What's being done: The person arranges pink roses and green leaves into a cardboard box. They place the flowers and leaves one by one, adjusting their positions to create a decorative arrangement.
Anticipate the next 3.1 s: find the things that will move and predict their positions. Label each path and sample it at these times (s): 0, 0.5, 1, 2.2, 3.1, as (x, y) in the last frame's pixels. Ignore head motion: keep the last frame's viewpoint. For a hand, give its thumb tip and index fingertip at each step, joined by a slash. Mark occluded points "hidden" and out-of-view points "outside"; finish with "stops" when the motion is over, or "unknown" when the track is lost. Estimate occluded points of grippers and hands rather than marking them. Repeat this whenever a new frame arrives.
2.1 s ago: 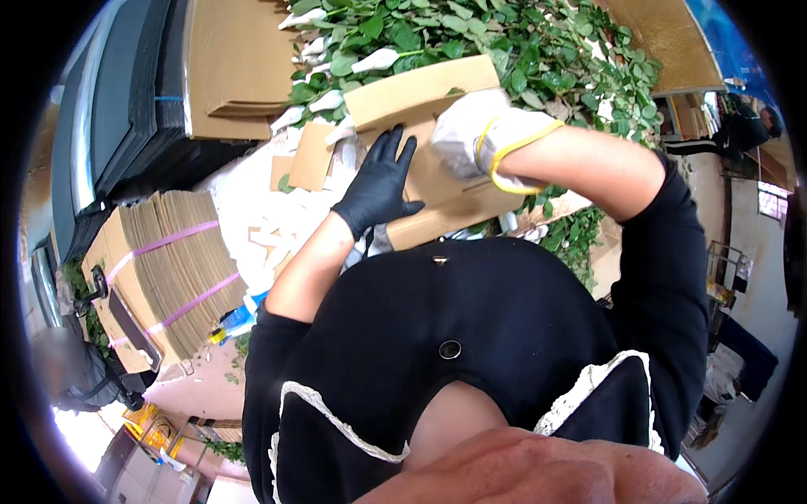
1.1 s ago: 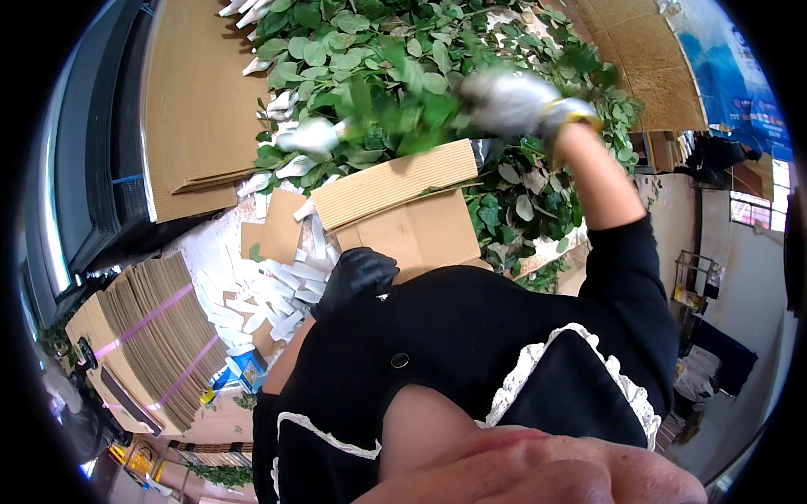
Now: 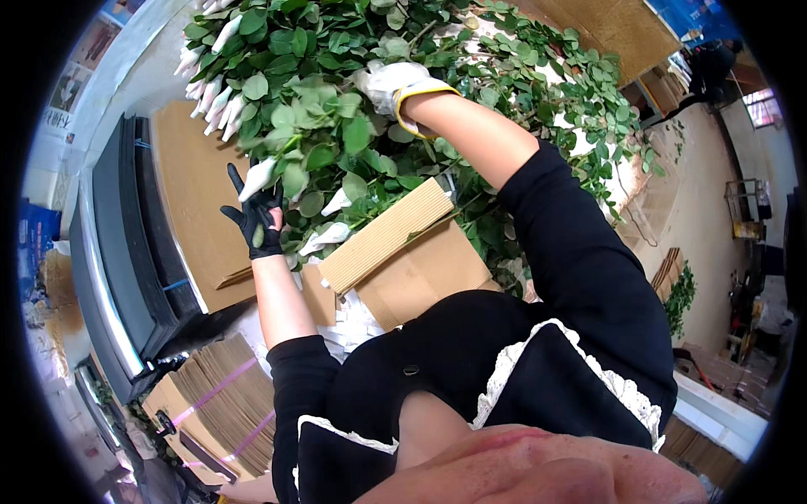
bunch of pink roses with leaves: (309, 129) (301, 135) (285, 115) (395, 66) (376, 45)
left hand: (219, 206)/(238, 167) (256, 158)/(256, 141) (274, 131)/(280, 117) (320, 17)/(328, 4) (285, 95)/(274, 81)
right hand: (371, 91)/(359, 79) (313, 105)/(308, 88) (289, 106)/(283, 78) (532, 3)/outside (379, 1)/outside

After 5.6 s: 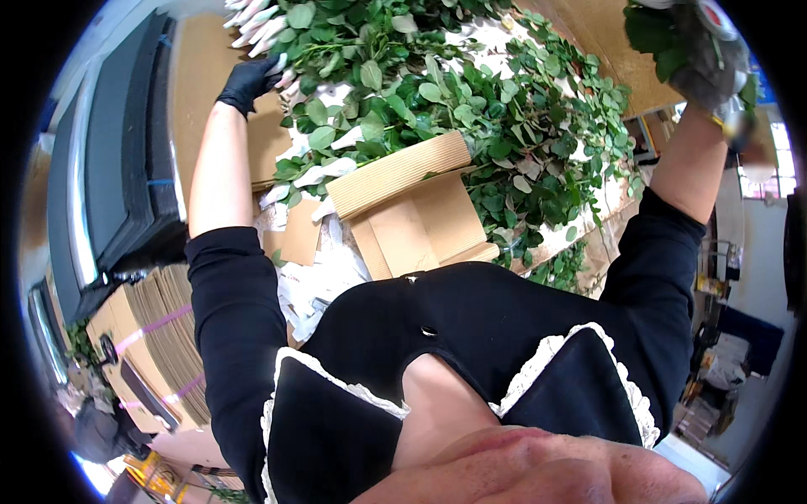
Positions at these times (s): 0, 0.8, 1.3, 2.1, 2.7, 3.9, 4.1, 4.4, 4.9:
bunch of pink roses with leaves: (675, 31) (360, 196) (329, 209) (316, 211) (648, 73) (430, 199) (429, 200) (430, 204) (432, 208)
white mesh bud sleeve: hidden (318, 227) (280, 369) hidden hidden hidden hidden hidden hidden
left hand: (276, 53)/(280, 56) (295, 338)/(250, 313) (278, 381)/(258, 363) (301, 358)/(274, 332) (323, 345)/(276, 286) (398, 272)/(408, 255) (400, 276)/(413, 263) (401, 271)/(415, 259) (407, 272)/(412, 239)

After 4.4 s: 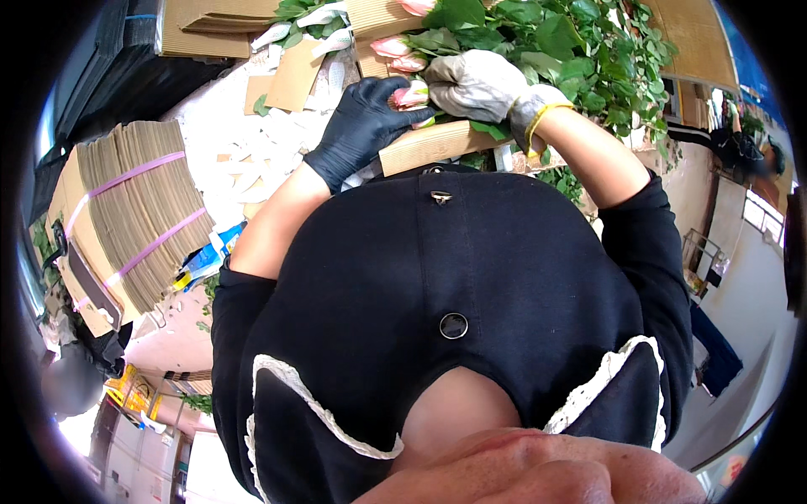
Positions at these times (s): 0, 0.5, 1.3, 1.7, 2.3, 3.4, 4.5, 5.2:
bunch of pink roses with leaves: (460, 53) (461, 52) (447, 64) (444, 65) (445, 65) (450, 77) (464, 76) (463, 71)
left hand: (408, 125)/(430, 112) (416, 126)/(430, 87) (418, 104)/(417, 74) (416, 104)/(412, 71) (410, 91)/(414, 73) (410, 89)/(409, 57) (409, 90)/(412, 53) (411, 114)/(403, 75)
right hand: (435, 90)/(433, 85) (430, 69)/(438, 65) (441, 65)/(433, 55) (493, 69)/(495, 49) (445, 48)/(446, 33) (432, 50)/(433, 45) (432, 96)/(440, 87) (426, 98)/(430, 86)

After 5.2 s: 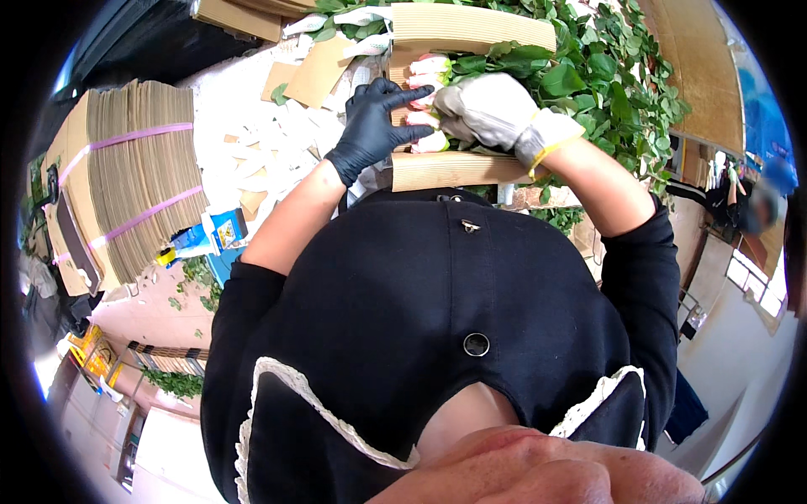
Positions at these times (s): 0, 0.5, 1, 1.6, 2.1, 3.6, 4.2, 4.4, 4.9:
corrugated cardboard wrap: (467, 98) (467, 98) (467, 98) (467, 98) (467, 98) (471, 122) (449, 95) (458, 95) (479, 94)
bunch of pink roses with leaves: (479, 98) (478, 94) (476, 102) (476, 101) (593, 114) stops
small flat cardboard piece: (320, 71) (320, 71) (320, 71) (320, 71) (281, 63) hidden hidden hidden hidden
left hand: (427, 133)/(428, 93) (426, 131)/(432, 93) (426, 133)/(435, 94) (416, 123)/(425, 94) (273, 86)/(271, 80) (405, 117)/(439, 76) (389, 114)/(429, 62) (437, 133)/(435, 55) (440, 105)/(449, 77)
right hand: (447, 121)/(453, 110) (466, 146)/(477, 140) (461, 91)/(463, 80) (464, 88)/(461, 66) (517, 129)/(512, 91) (467, 156)/(460, 135) (446, 91)/(456, 80) (440, 88)/(450, 67) (465, 132)/(461, 56)

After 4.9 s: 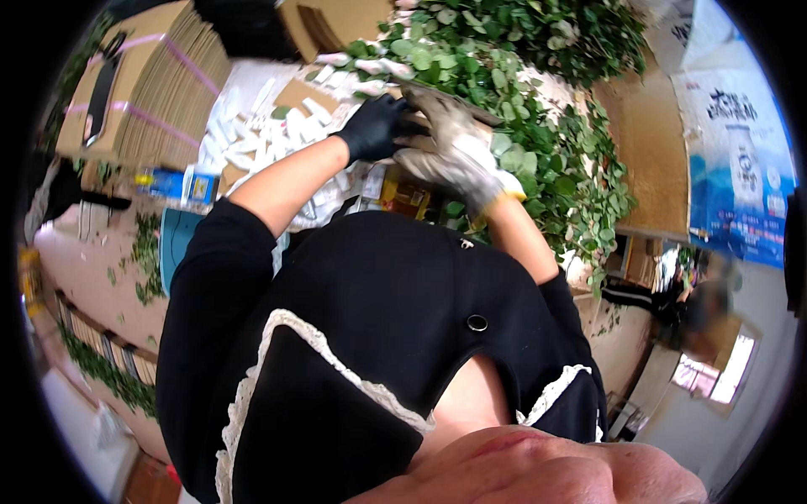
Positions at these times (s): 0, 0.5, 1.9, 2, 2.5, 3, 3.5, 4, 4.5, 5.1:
corrugated cardboard wrap: (439, 136) (406, 136) (418, 135) (419, 135) (418, 136) (409, 133) (408, 133) (405, 134) (415, 140) (443, 137)
silver stapler: hidden hidden (358, 132) (360, 135) (357, 129) (348, 180) (356, 178) (363, 112) (349, 91) (417, 94)
left hand: (409, 148)/(422, 128) (334, 173)/(333, 166) (332, 155)/(361, 119) (329, 157)/(361, 121) (350, 149)/(361, 129) (328, 204)/(335, 154) (331, 188)/(340, 161) (335, 106)/(358, 86) (325, 100)/(341, 73) (438, 139)/(444, 124)
right hand: (420, 156)/(433, 100) (404, 113)/(414, 99) (408, 111)/(416, 100) (408, 111)/(416, 100) (405, 106)/(413, 99) (418, 109)/(420, 94) (416, 110)/(419, 96) (414, 117)/(419, 105) (413, 115)/(413, 103) (441, 146)/(463, 89)

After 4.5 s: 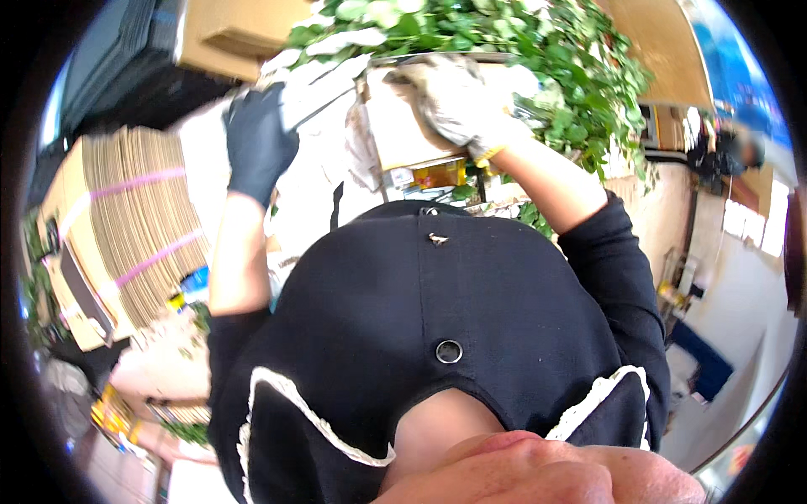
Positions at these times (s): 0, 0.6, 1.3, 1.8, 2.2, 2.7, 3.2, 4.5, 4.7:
corrugated cardboard wrap: (429, 116) (466, 110) (437, 110) stops
silver stapler: (323, 93) (404, 61) (516, 103) (552, 77) (465, 188) (329, 180) hidden hidden hidden
left hand: (302, 119)/(300, 79) (452, 102)/(447, 77) (448, 121)/(466, 81) (390, 97)/(381, 63) (307, 275)/(294, 253) (282, 190)/(268, 170) (286, 306)/(274, 291) (525, 36)/(520, 26) (526, 40)/(519, 30)
right hand: (412, 88)/(404, 73) (468, 120)/(466, 44) (548, 128)/(520, 96) (581, 108)/(567, 77) (486, 208)/(460, 182) (344, 199)/(346, 186) (253, 249)/(251, 233) (494, 148)/(486, 147) (488, 148)/(485, 158)

